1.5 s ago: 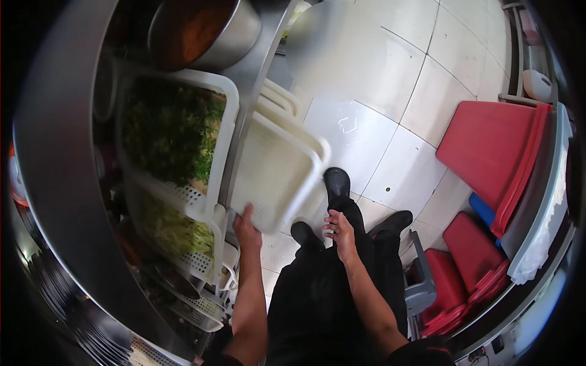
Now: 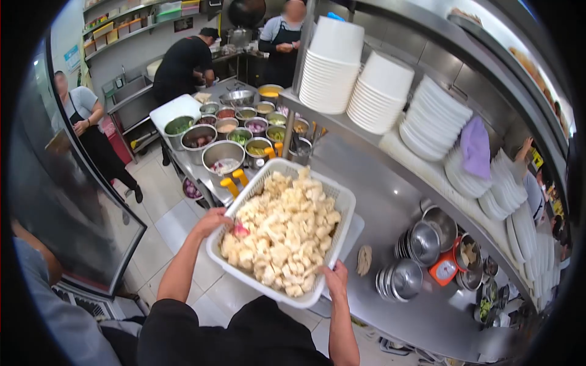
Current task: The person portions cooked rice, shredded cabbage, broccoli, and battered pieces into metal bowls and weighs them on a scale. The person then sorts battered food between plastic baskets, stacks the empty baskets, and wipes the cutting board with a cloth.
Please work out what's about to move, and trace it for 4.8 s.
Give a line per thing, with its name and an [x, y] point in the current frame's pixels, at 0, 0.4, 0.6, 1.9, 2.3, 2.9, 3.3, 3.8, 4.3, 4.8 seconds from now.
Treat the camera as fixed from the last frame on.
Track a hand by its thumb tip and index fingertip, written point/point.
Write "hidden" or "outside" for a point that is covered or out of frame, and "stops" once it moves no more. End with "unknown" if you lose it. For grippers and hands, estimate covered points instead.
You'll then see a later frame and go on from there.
small metal bowl of battered pieces: [468, 253] [468, 253] [468, 253] [468, 253] [468, 253] [461, 263] [431, 231] [382, 185] [349, 171] [349, 171]
brown wiping cloth: hidden hidden hidden [330, 220] [330, 220] [330, 220] [330, 220] [330, 220] [328, 210] [353, 219]
left hand: [232, 221]/[233, 219] [232, 222]/[240, 213] [211, 231]/[221, 217] unknown
right hand: [320, 264]/[323, 259] [326, 266]/[327, 255] [346, 265]/[344, 249] unknown

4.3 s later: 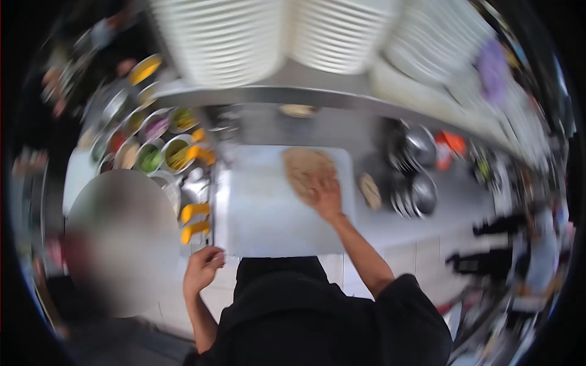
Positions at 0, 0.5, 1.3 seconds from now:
brown wiping cloth: [309, 174] [353, 181] [323, 200]
left hand: [224, 254]/[224, 252] [272, 241]/[271, 237] [228, 252]/[228, 248]
right hand: [311, 186]/[314, 170] [353, 187]/[362, 175] [436, 181]/[441, 195]

